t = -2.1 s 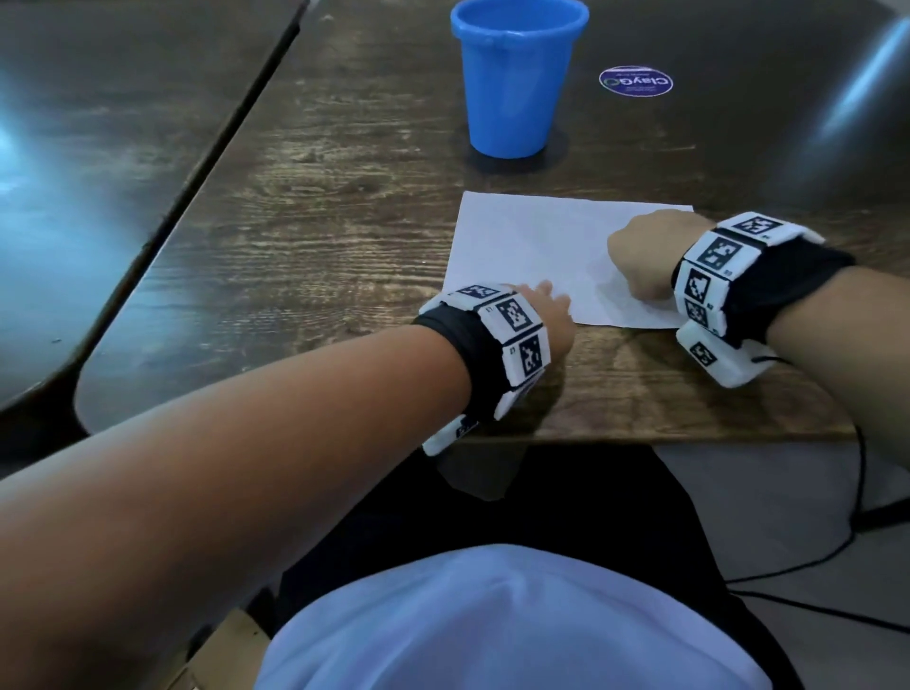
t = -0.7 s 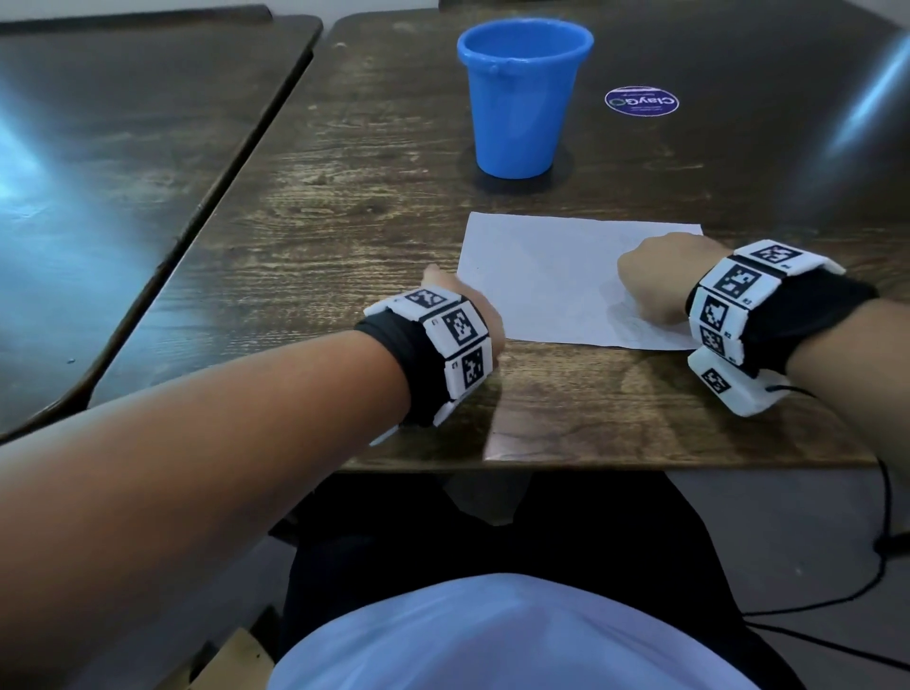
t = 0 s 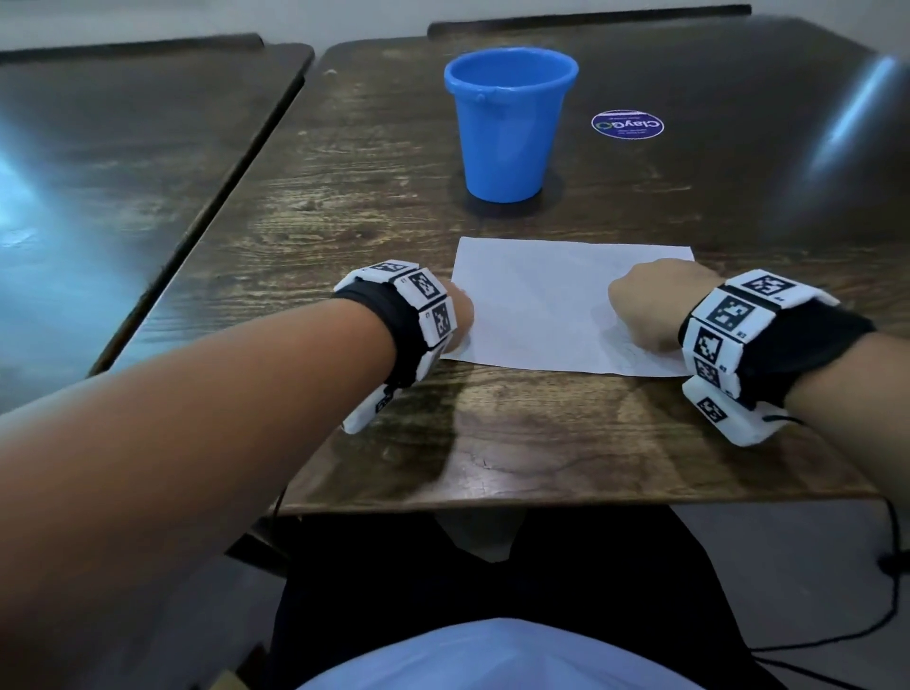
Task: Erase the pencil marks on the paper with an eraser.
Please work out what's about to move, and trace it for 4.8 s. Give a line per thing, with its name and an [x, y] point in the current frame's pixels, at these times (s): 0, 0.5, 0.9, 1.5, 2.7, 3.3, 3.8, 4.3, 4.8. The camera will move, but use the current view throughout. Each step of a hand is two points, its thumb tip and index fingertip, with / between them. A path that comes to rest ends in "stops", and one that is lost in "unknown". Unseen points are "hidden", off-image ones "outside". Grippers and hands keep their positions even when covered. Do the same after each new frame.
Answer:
small white eraser: hidden hidden hidden hidden [591, 299] [595, 317] [603, 347] [593, 350] [596, 358]
left hand: [429, 336]/[440, 309] [421, 325]/[420, 327] [444, 338]/[464, 313] [520, 291]/[512, 299] [579, 353]/[586, 266] [580, 355]/[587, 262] [579, 352]/[580, 269] [576, 360]/[584, 261] [572, 365]/[582, 263]
right hand: [651, 312]/[648, 319] [637, 319]/[652, 318] [637, 318]/[645, 317] [642, 313]/[657, 319] [595, 299]/[583, 292] [599, 314]/[582, 312] [603, 346]/[585, 344] [595, 345]/[586, 345] [598, 352]/[593, 352]

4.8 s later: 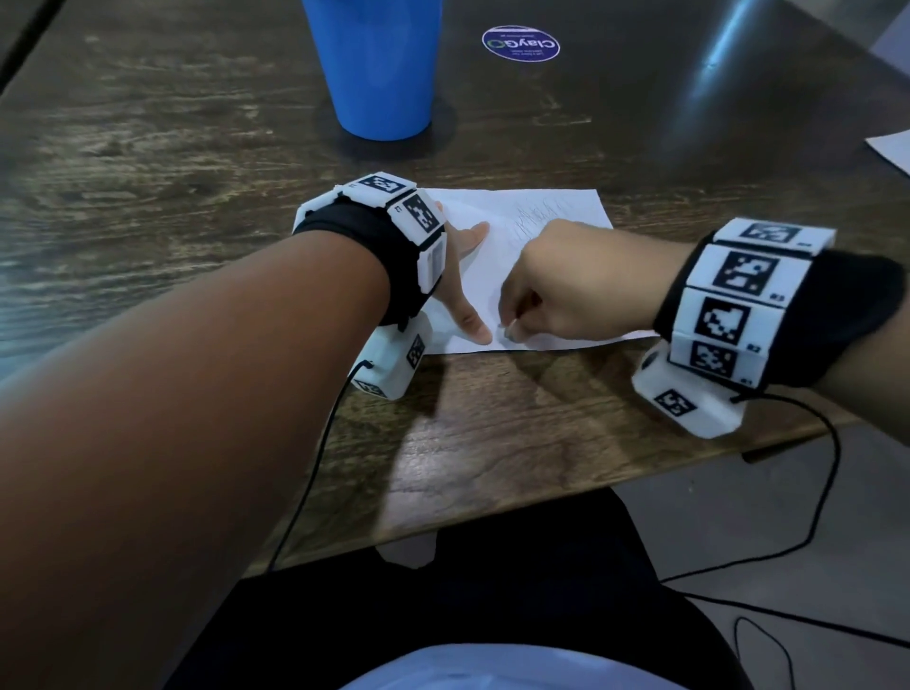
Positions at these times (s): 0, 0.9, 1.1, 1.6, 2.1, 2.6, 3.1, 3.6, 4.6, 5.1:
small white eraser: [508, 331] [515, 322] [492, 338] [511, 322] [498, 293] [519, 318] [502, 294] [509, 279] [529, 301] [516, 300]
left hand: [482, 340]/[484, 214] [480, 336]/[481, 216] [476, 345]/[479, 218] [480, 343]/[479, 215] [474, 353]/[482, 234] [523, 340]/[486, 214] [499, 341]/[481, 232] [499, 338]/[478, 217] stops
right hand: [509, 325]/[504, 325] [523, 317]/[508, 324] [501, 332]/[484, 340] [514, 317]/[497, 317] [498, 292]/[484, 293] [517, 319]/[499, 316] [502, 287]/[487, 285] [512, 279]/[501, 274] [531, 303]/[527, 306] [523, 295]/[513, 303]

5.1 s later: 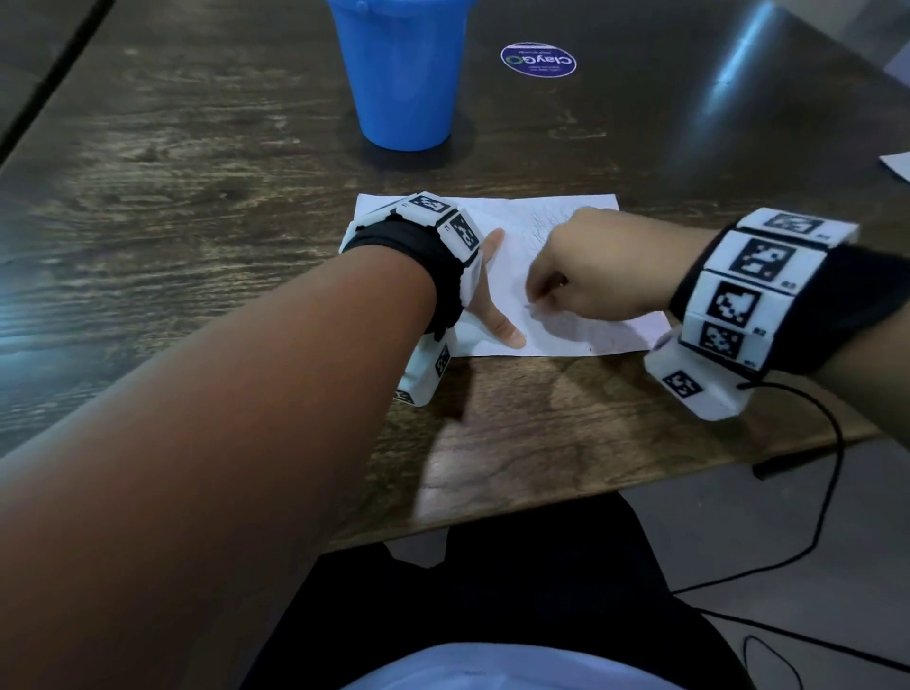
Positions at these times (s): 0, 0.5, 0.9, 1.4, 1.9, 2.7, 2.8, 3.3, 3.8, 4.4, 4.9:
small white eraser: [532, 306] [538, 298] [532, 231] [520, 273] [538, 284] [528, 280] [521, 254] [516, 277] [534, 301] [533, 302] [537, 287]
right hand: [539, 301]/[529, 309] [541, 298]/[529, 295] [533, 222]/[529, 219] [525, 275]/[515, 272] [541, 282]/[530, 280] [534, 278]/[521, 276] [524, 254]/[517, 251] [518, 277]/[508, 274] [536, 298]/[525, 296] [537, 300]/[522, 297] [534, 278]/[532, 278]

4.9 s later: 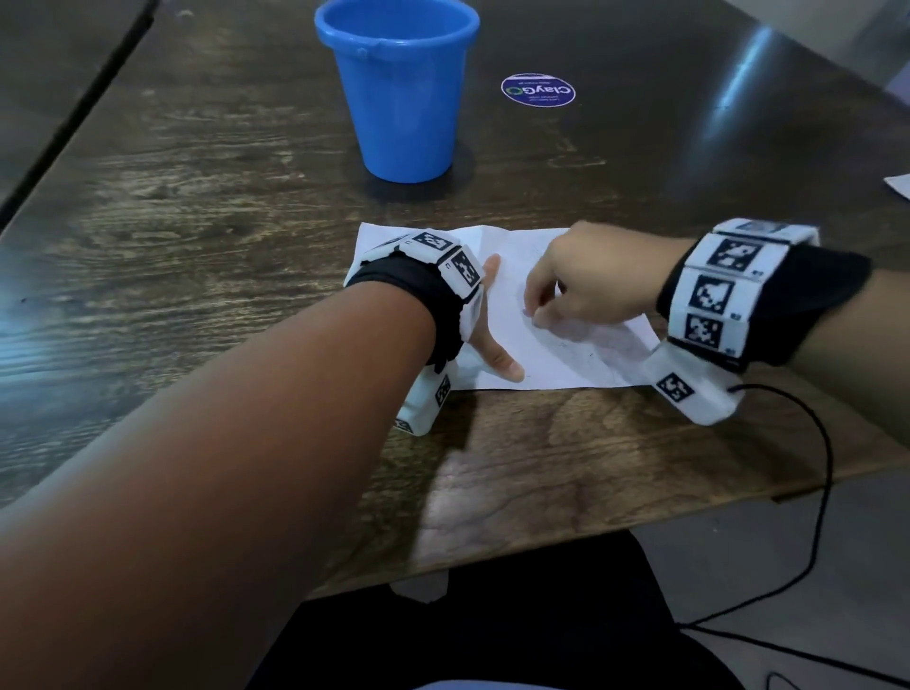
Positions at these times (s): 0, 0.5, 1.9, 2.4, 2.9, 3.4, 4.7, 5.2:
small white eraser: [535, 319] [532, 326] [517, 242] [501, 248] [497, 241] [489, 232] [513, 246] [515, 256]
left hand: [514, 381]/[494, 252] [529, 382]/[480, 299] unknown
right hand: [532, 310]/[529, 310] [540, 319]/[529, 318] [523, 240]/[516, 239] [505, 247]/[503, 245] [504, 241]/[500, 244] [497, 226]/[491, 231] [527, 243]/[523, 251] [523, 255]/[515, 256]

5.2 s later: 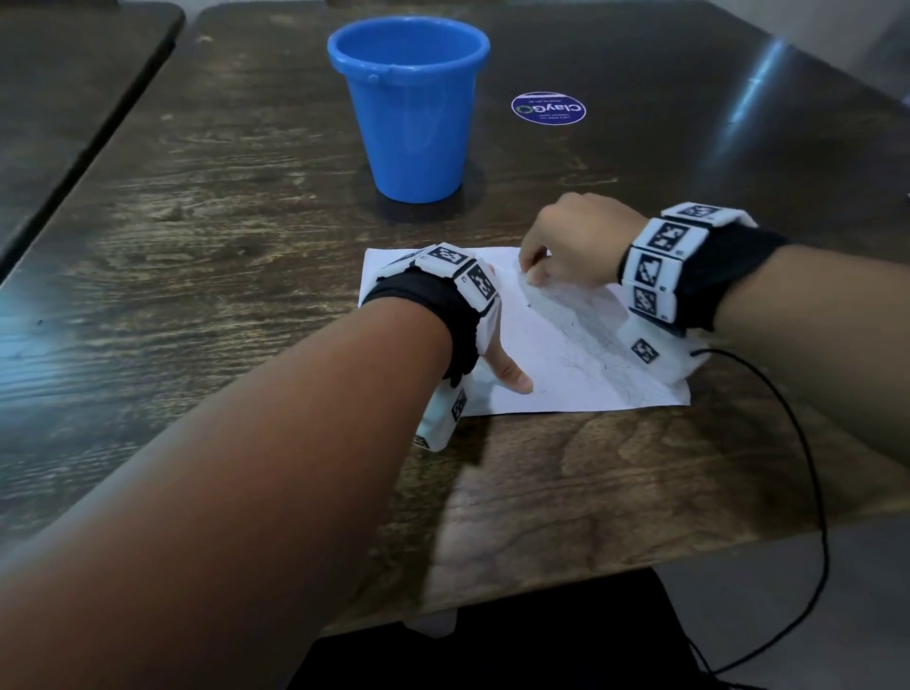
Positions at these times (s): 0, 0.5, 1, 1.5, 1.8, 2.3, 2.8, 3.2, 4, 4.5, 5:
small white eraser: [526, 277] [540, 302] [532, 272] [533, 249] [547, 294] [534, 283] [540, 263] [552, 324] [543, 303] [544, 323] [537, 324]
left hand: [540, 401]/[477, 295] [534, 400]/[477, 305] [535, 402]/[484, 295] [545, 402]/[488, 267] [542, 401]/[491, 277] [517, 381]/[524, 272] [520, 390]/[515, 269] [525, 391]/[520, 265] [527, 396]/[520, 266] [521, 391]/[520, 259] [519, 389]/[517, 264]
right hand: [534, 276]/[526, 277] [545, 301]/[539, 301] [542, 267]/[536, 272] [544, 248]/[537, 254] [563, 289]/[561, 292] [546, 284]/[539, 288] [559, 260]/[559, 266] [564, 320]/[561, 326] [552, 301]/[544, 305] [559, 317]/[570, 321] [548, 321]/[552, 328]

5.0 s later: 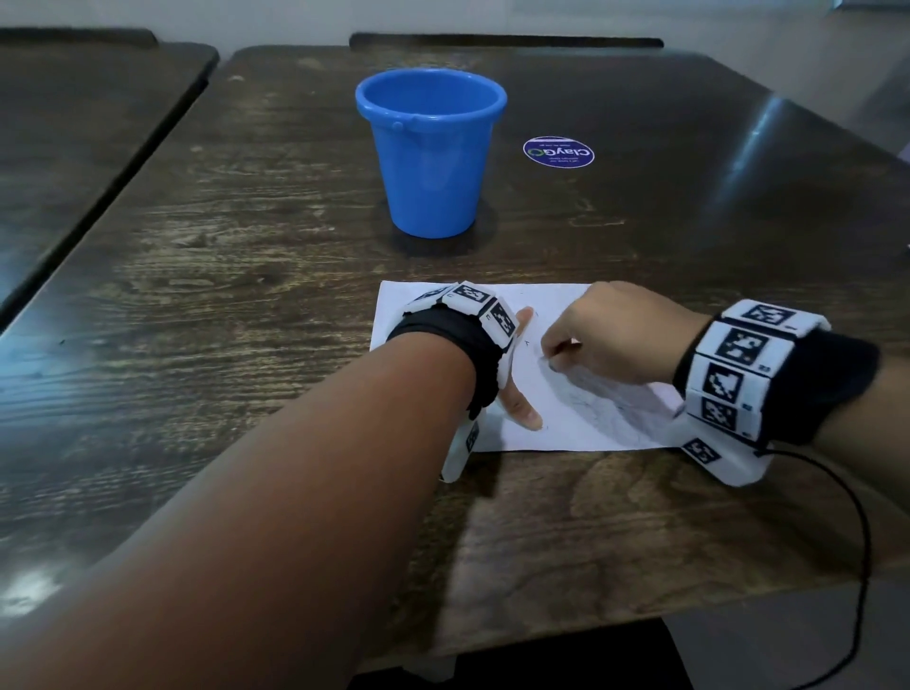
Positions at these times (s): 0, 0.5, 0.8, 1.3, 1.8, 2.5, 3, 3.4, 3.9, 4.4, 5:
small white eraser: [547, 361] [541, 343] [547, 351] [550, 387] [540, 370] [549, 389] [541, 383] [539, 347] [546, 368] [551, 391] [556, 394]
left hand: [529, 426]/[528, 301] [532, 431]/[529, 303] [529, 426]/[528, 301] [530, 426]/[529, 301] [531, 428]/[528, 299] [536, 431]/[529, 300] [534, 429]/[527, 300] [528, 423]/[528, 299] [543, 438]/[526, 301] stops
right hand: [558, 359]/[562, 366] [551, 340]/[553, 347] [555, 349]/[545, 352] [561, 380]/[538, 380] [551, 363]/[538, 367] [559, 382]/[540, 387] [556, 375]/[542, 381] [545, 342]/[531, 343] [556, 363]/[542, 368] [569, 386]/[568, 397] [567, 388]/[553, 390]

